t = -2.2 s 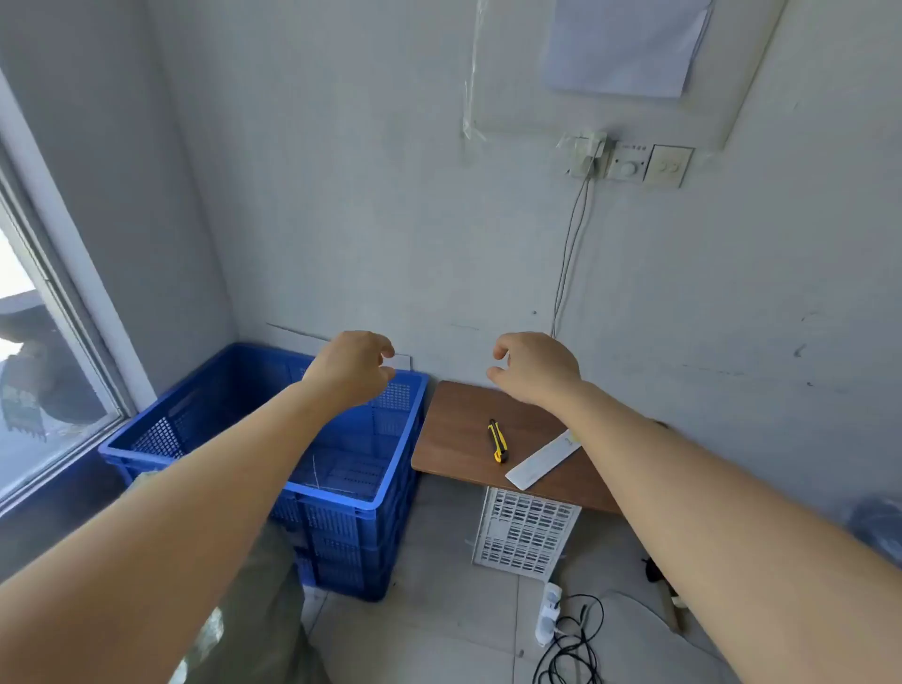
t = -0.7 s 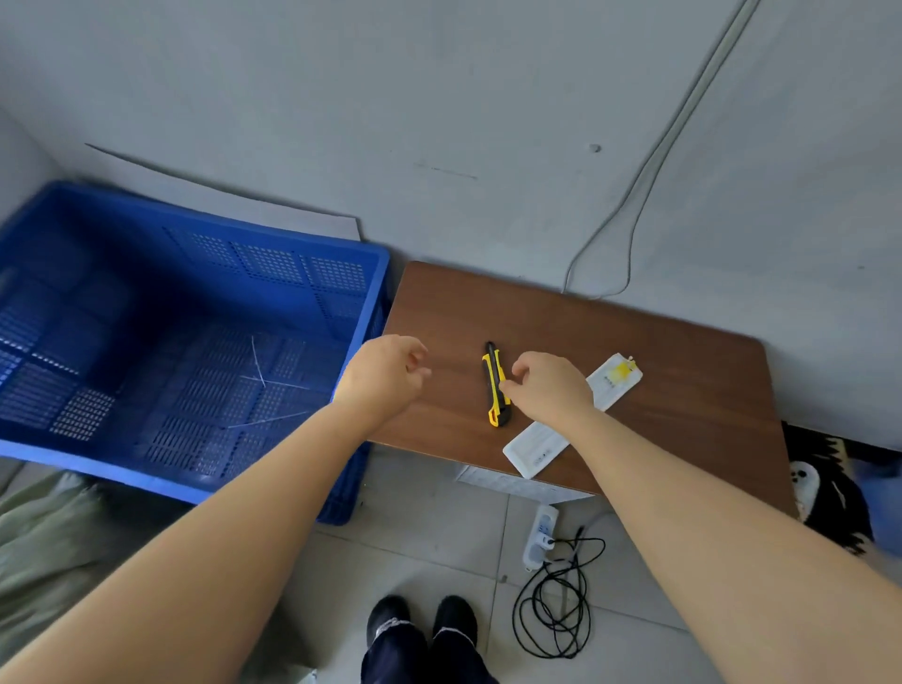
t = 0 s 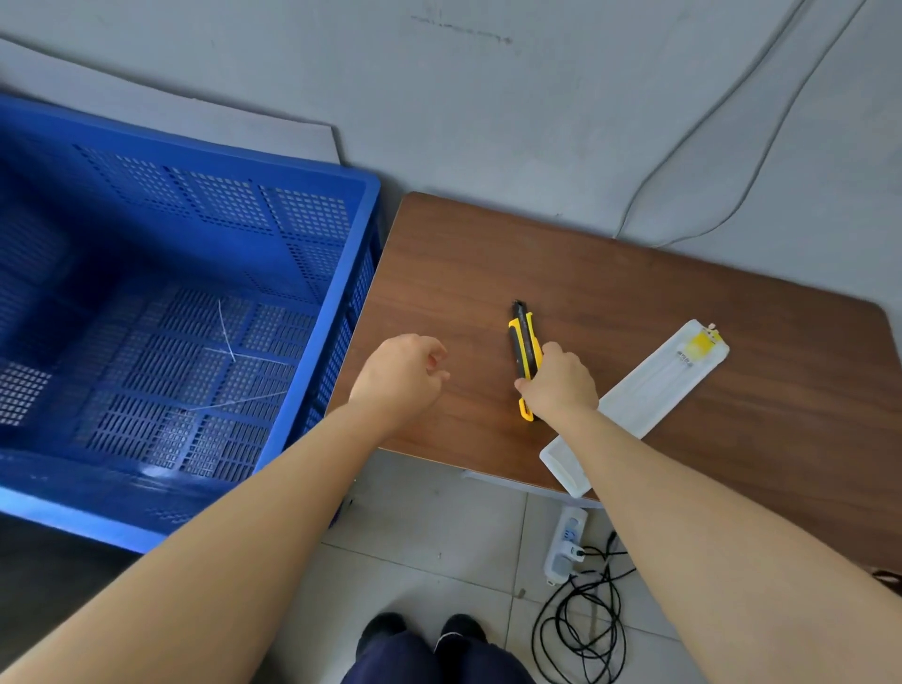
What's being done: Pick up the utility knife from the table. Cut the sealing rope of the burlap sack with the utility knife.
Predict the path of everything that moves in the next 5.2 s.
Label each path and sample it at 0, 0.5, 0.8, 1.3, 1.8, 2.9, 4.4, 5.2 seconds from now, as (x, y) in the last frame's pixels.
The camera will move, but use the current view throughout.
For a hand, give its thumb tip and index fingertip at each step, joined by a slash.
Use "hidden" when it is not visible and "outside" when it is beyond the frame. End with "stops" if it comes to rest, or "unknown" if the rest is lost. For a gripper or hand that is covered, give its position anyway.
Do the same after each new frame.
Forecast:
yellow and black utility knife: (526, 358) (477, 327) (378, 283) outside outside outside outside outside
left hand: (444, 369)/(444, 354) (404, 354)/(402, 336) (288, 339)/(292, 318) outside outside outside outside outside
right hand: (516, 377)/(541, 359) (473, 359)/(472, 328) (371, 299)/(377, 315) outside unknown

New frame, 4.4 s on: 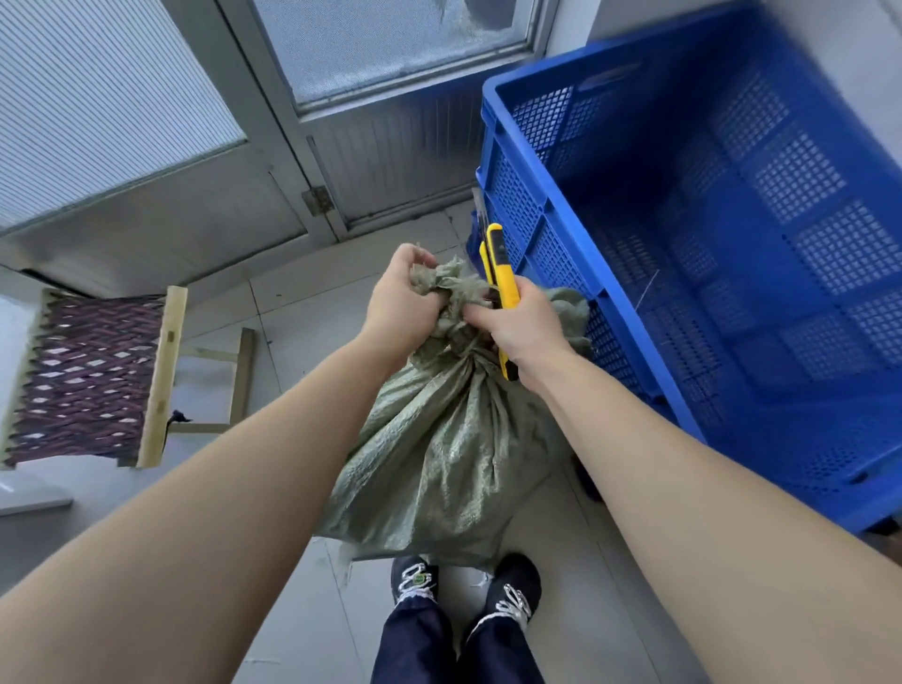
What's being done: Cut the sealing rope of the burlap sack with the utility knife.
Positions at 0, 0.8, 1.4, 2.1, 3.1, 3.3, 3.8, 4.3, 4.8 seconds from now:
yellow and black utility knife: (502, 289) (540, 297) (530, 348) (541, 353) (529, 350) (521, 348) (534, 309) (536, 303) (516, 310)
left hand: (443, 294)/(440, 270) (464, 328)/(488, 321) (448, 326)/(458, 318) (446, 324)/(458, 316) (448, 324)/(458, 321) (444, 324)/(454, 328) (452, 327)/(464, 339) (463, 330)/(472, 321) (460, 312)/(474, 307)
right hand: (460, 305)/(478, 293) (503, 295)/(511, 296) (522, 348)/(522, 341) (530, 351)/(543, 333) (512, 355)/(540, 346) (505, 352)/(533, 341) (523, 305)/(534, 326) (491, 306)/(514, 318) (467, 311)/(488, 312)

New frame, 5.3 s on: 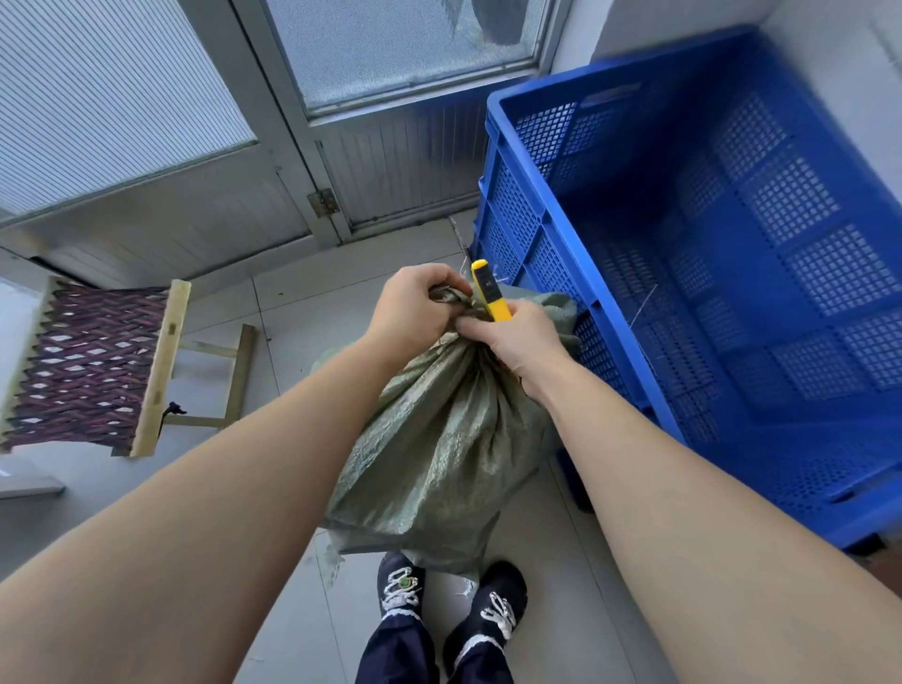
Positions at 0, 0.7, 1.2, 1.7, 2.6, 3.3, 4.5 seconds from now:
yellow and black utility knife: (495, 300) (527, 333) (535, 343) (533, 341) (536, 318) (533, 293) (547, 354)
green woven sack: (440, 444) (437, 427) (440, 427) (440, 431) (442, 433) (444, 425) (454, 435)
white sealing tie: hidden hidden (478, 204) (449, 288) hidden hidden hidden
left hand: (458, 310)/(469, 296) (400, 299)/(409, 318) (422, 224)/(440, 241) (431, 297)/(442, 267) (462, 294)/(508, 273) (477, 298)/(475, 308) (470, 298)/(466, 309)
right hand: (455, 321)/(468, 330) (490, 313)/(494, 317) (497, 325)/(498, 332) (494, 327)/(501, 327) (502, 305)/(512, 309) (500, 285)/(526, 321) (510, 352)/(565, 377)

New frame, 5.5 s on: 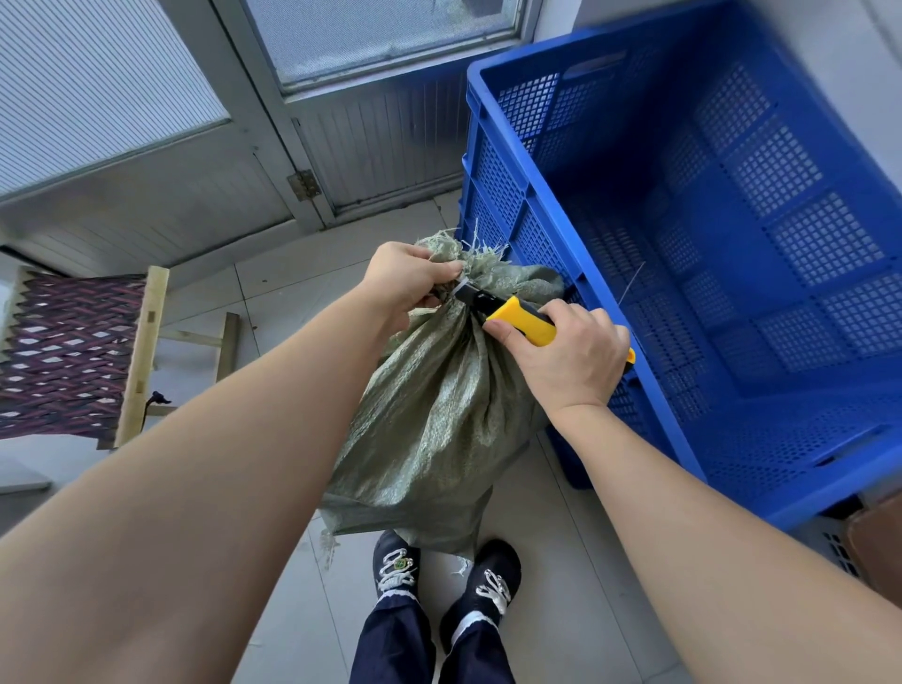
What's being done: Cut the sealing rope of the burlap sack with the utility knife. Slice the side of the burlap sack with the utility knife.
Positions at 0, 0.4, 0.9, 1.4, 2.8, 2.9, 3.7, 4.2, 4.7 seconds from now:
yellow and black utility knife: (524, 320) (526, 324) (519, 313) (506, 299) (520, 281) (527, 278) (555, 248) (516, 220) (523, 234)
green woven sack: (434, 409) (433, 411) (432, 406) (432, 397) (442, 389) (440, 390) (424, 341) (414, 349) (413, 356)
left hand: (463, 269)/(434, 259) (453, 274)/(432, 263) (445, 264)/(431, 260) (441, 260)/(439, 258) (450, 268)/(450, 219) (462, 277)/(433, 227) (314, 232)/(323, 226) (326, 238)/(339, 215) (332, 230)/(349, 211)
right hand: (485, 317)/(539, 332) (484, 317)/(534, 329) (481, 304)/(531, 323) (468, 283)/(513, 305) (472, 254)/(491, 272) (489, 254)/(503, 269) (520, 232)/(533, 239) (505, 196)/(499, 207) (510, 242)/(506, 220)

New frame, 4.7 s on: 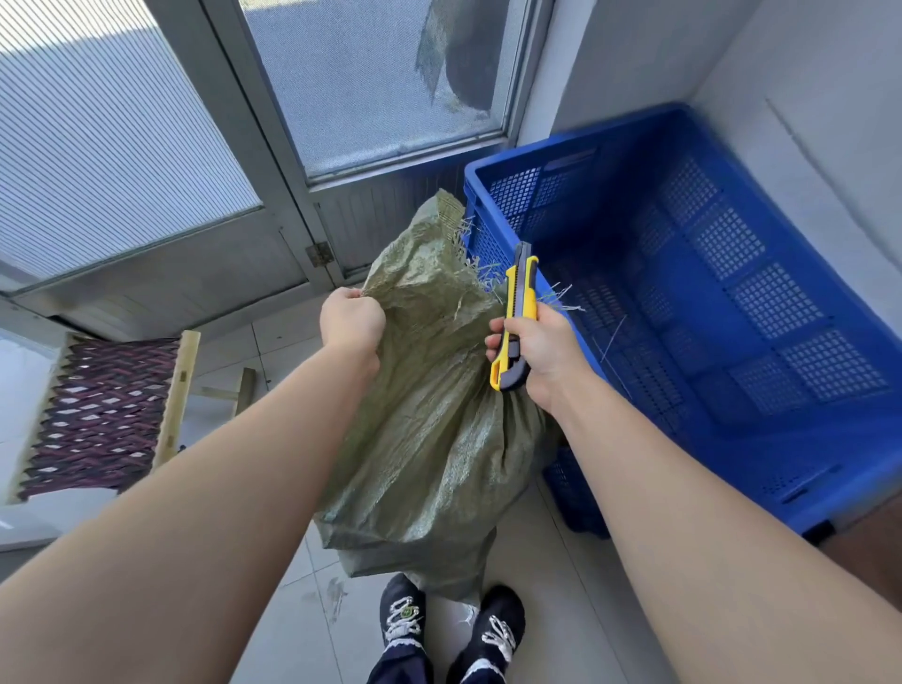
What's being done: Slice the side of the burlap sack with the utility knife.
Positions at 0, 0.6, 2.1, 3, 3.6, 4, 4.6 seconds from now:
yellow and black utility knife: (516, 319) (528, 326) (510, 331) (512, 324) (531, 261) (556, 215) (679, 81)
green woven sack: (430, 416) (433, 419) (444, 446) (427, 440) (399, 426) (376, 425) (361, 409)
left hand: (367, 318)/(380, 302) (385, 318)/(405, 304) (456, 355)/(479, 322) (378, 429)/(363, 441) (334, 381)/(313, 391) (308, 338)/(290, 343) (287, 230)/(254, 240)
right hand: (506, 325)/(502, 308) (496, 336)/(516, 325) (466, 341)/(482, 327) (464, 330)/(480, 324) (468, 267)/(495, 265) (484, 223)/(509, 223) (573, 90)/(608, 89)

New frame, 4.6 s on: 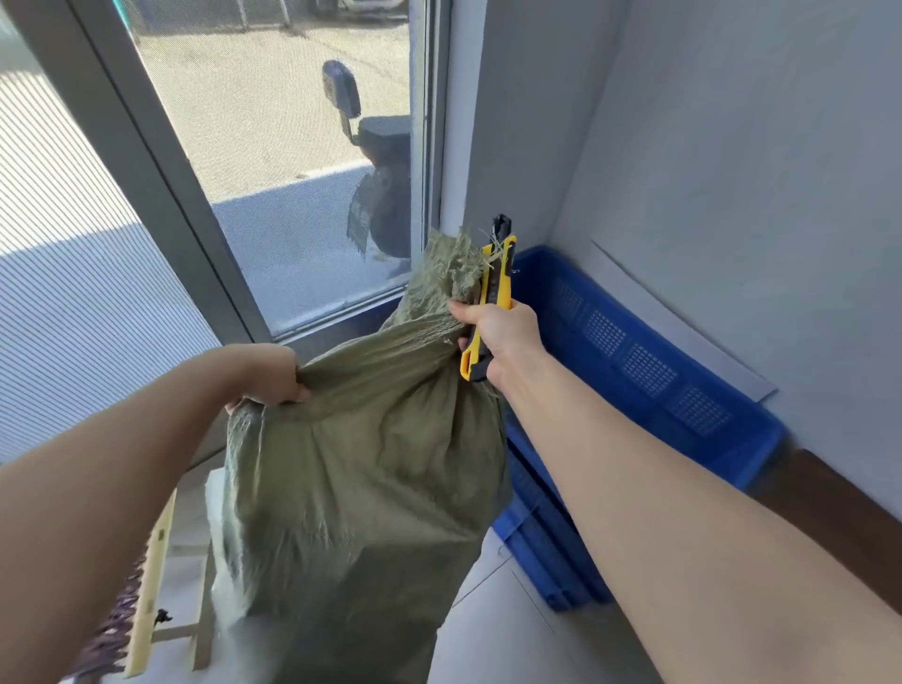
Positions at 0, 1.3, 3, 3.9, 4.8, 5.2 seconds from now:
yellow and black utility knife: (489, 300) (692, 254) (693, 261) (721, 267) (689, 223) (711, 218)
green woven sack: (359, 494) (533, 368) (571, 344) (532, 317) (548, 324) (532, 318)
left hand: (302, 395)/(279, 404) (585, 232)/(568, 252) (646, 212)/(612, 224) (617, 216)/(582, 221) (652, 215)/(624, 192) (633, 206)/(577, 201)
right hand: (444, 310)/(461, 305) (653, 249)/(666, 261) (654, 270)/(668, 262) (687, 271)/(696, 265) (661, 230)/(669, 234) (683, 230)/(701, 234)

